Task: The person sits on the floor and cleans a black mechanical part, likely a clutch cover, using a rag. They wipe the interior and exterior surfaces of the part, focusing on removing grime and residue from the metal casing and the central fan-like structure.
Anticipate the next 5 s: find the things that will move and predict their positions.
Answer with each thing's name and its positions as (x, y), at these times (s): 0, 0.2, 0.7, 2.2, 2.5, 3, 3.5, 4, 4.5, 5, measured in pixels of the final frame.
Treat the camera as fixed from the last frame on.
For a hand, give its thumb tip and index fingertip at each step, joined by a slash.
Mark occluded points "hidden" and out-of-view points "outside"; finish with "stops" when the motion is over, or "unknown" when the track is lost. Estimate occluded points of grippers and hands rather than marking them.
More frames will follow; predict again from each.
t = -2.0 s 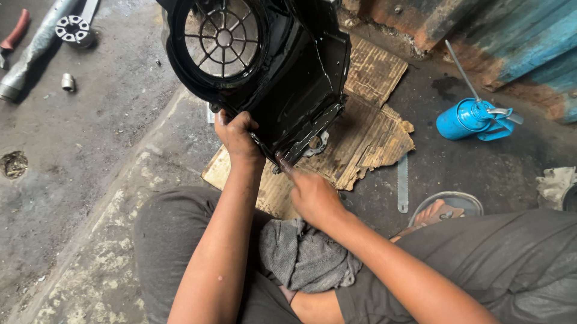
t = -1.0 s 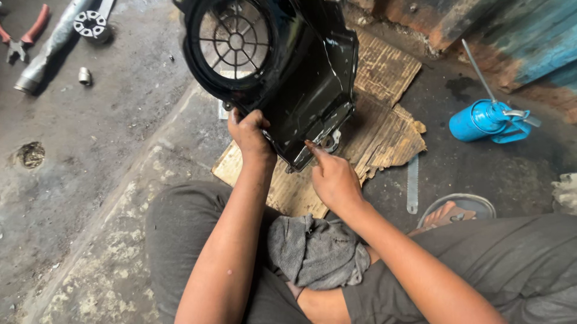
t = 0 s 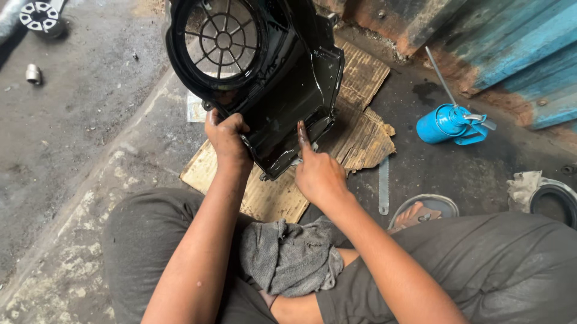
black clutch cover with round grille: (261, 70) (259, 72) (259, 74) (283, 112) (281, 112) (287, 107) (288, 83) (278, 71) stops
left hand: (242, 121)/(233, 103) (241, 122)/(233, 102) (240, 123)/(234, 104) (250, 127)/(252, 131) (252, 124)/(253, 132) (256, 125)/(251, 133) (250, 125)/(251, 125) (249, 125)/(250, 126) (248, 125)/(245, 120) (257, 129)/(256, 135)
right hand: (306, 164)/(309, 128) (314, 157)/(320, 131) (318, 158)/(316, 133) (357, 137)/(337, 108) (357, 150)/(343, 122) (387, 112)/(390, 78) (403, 97)/(410, 62) (336, 132)/(330, 126) (269, 184)/(266, 173) (259, 176)/(251, 140)

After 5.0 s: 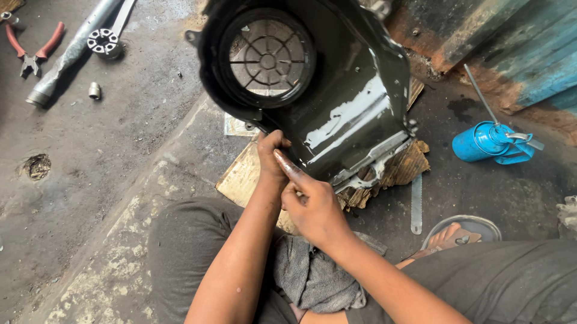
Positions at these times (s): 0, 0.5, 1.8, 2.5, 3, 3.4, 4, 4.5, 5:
black clutch cover with round grille: (308, 88) (305, 80) (354, 94) (289, 81) (288, 90) (282, 90) (273, 87) (270, 86) (259, 87)
left hand: (286, 143)/(285, 148) (275, 132)/(275, 121) (310, 145)/(301, 119) (263, 125)/(260, 118) (272, 130)/(263, 122) (284, 135)/(284, 133) (281, 140)/(280, 144) (283, 142)/(281, 147) (273, 140)/(271, 145)
right hand: (288, 192)/(282, 155) (292, 206)/(290, 168) (344, 179)/(335, 163) (359, 201)/(351, 157) (343, 204)/(343, 181) (340, 198)/(361, 156) (346, 199)/(363, 152) (346, 192)/(365, 145) (353, 194)/(353, 172)

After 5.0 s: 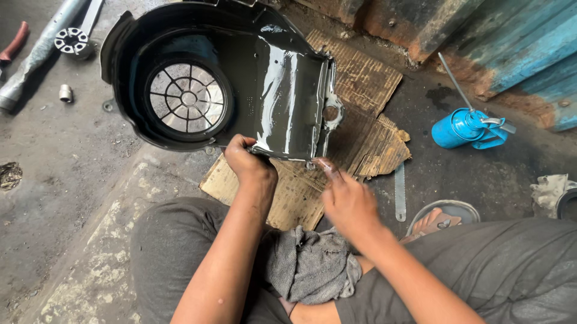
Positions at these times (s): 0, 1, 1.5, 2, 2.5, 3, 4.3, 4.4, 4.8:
black clutch cover with round grille: (230, 86) (252, 73) (250, 73) (250, 76) (254, 78) (264, 78) (273, 84) (277, 86) (260, 87)
left hand: (249, 139)/(248, 144) (256, 134)/(257, 141) (245, 130)/(244, 133) (245, 131)/(238, 123) (242, 127)/(232, 112) (249, 132)/(242, 120) (253, 139)/(247, 116) (256, 138)/(255, 117) (244, 140)/(240, 118)
right hand: (332, 187)/(332, 164) (343, 172)/(333, 150) (339, 174)/(327, 154) (352, 173)/(337, 143) (344, 192)/(337, 170) (343, 183)/(335, 160) (372, 164)/(360, 135) (368, 161)/(358, 140) (353, 174)/(348, 158)

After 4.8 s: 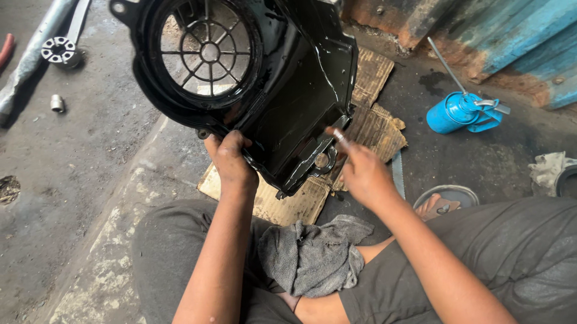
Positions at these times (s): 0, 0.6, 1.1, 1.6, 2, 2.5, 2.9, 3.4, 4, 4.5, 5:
black clutch cover with round grille: (252, 81) (245, 79) (260, 85) (256, 91) (248, 95) (245, 88) (236, 88) (230, 78) (238, 83) (245, 70) (286, 115)
grey rag: (310, 258) (310, 258) (310, 258) (310, 258) (310, 258) (310, 258) (310, 258) (310, 258) (310, 258) (337, 232) (335, 130)
left hand: (238, 136)/(233, 114) (237, 137)/(226, 120) (250, 142)/(237, 123) (241, 133)/(232, 127) (236, 138)/(223, 127) (238, 136)/(228, 129) (237, 137)/(235, 145) (242, 138)/(246, 145) (231, 129)/(221, 121) (230, 124)/(220, 117) (252, 138)/(247, 120)
right hand: (350, 166)/(345, 150) (325, 190)/(310, 168) (299, 222)/(300, 178) (353, 170)/(341, 138) (363, 166)/(356, 127) (342, 182)/(338, 131) (348, 158)/(348, 118) (345, 154)/(339, 122) (319, 253)/(301, 216) (355, 196)/(340, 174) (304, 156)/(299, 133)

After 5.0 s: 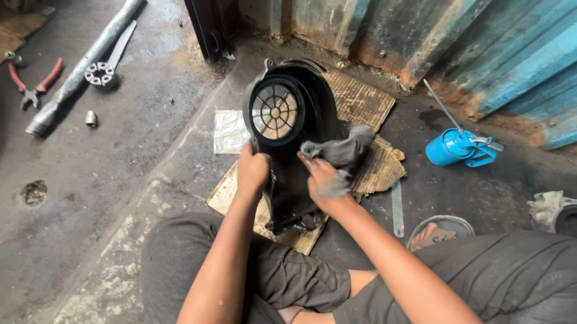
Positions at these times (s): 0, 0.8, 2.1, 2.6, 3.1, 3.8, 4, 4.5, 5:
black clutch cover with round grille: (296, 140) (294, 141) (305, 143) (300, 143) (306, 143) (305, 128) (297, 128) (285, 136) (284, 121)
grey rag: (341, 155) (324, 169) (476, 237) (343, 209) (337, 206) (320, 190) (328, 177) (329, 207) (380, 182)
left hand: (264, 159)/(260, 143) (266, 161)/(250, 144) (266, 154)/(249, 133) (265, 158)/(251, 135) (270, 160)/(261, 133) (274, 158)/(272, 142) (272, 158)/(268, 138) (258, 162)/(250, 147) (257, 148)/(257, 141)
right hand: (310, 178)/(307, 157) (289, 200)/(285, 194) (543, 261)/outside (309, 209)/(318, 197) (312, 218)/(311, 214) (328, 192)/(322, 181) (341, 187)/(333, 173) (327, 187)/(322, 182) (421, 168)/(407, 161)

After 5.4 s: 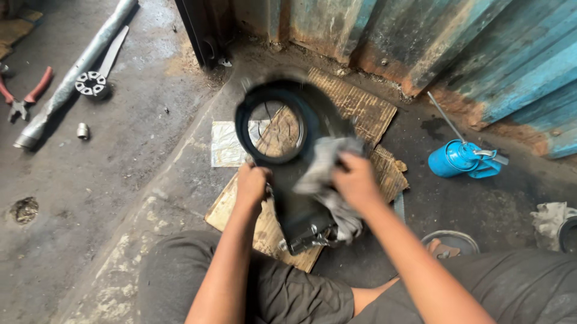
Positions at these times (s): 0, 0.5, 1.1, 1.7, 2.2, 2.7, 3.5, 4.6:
black clutch cover with round grille: (293, 162) (301, 185) (303, 183) (310, 189) (310, 191) (307, 186) (289, 208) (282, 215)
grey rag: (330, 180) (303, 143) (290, 138) (309, 167) (302, 166) (316, 156) (321, 180) (302, 180)
left hand: (266, 173)/(266, 172) (266, 181)/(269, 186) (264, 184)/(268, 184) (271, 189)/(274, 187) (269, 188)/(269, 187) (270, 189)/(268, 184) (249, 188)/(250, 192) (242, 208)/(239, 210)
right hand: (332, 166)/(330, 162) (280, 150)/(288, 138) (269, 153)/(273, 154) (286, 185)/(277, 178) (287, 177)/(278, 175) (292, 128)/(292, 122) (303, 133)/(305, 128) (276, 130)/(283, 130)

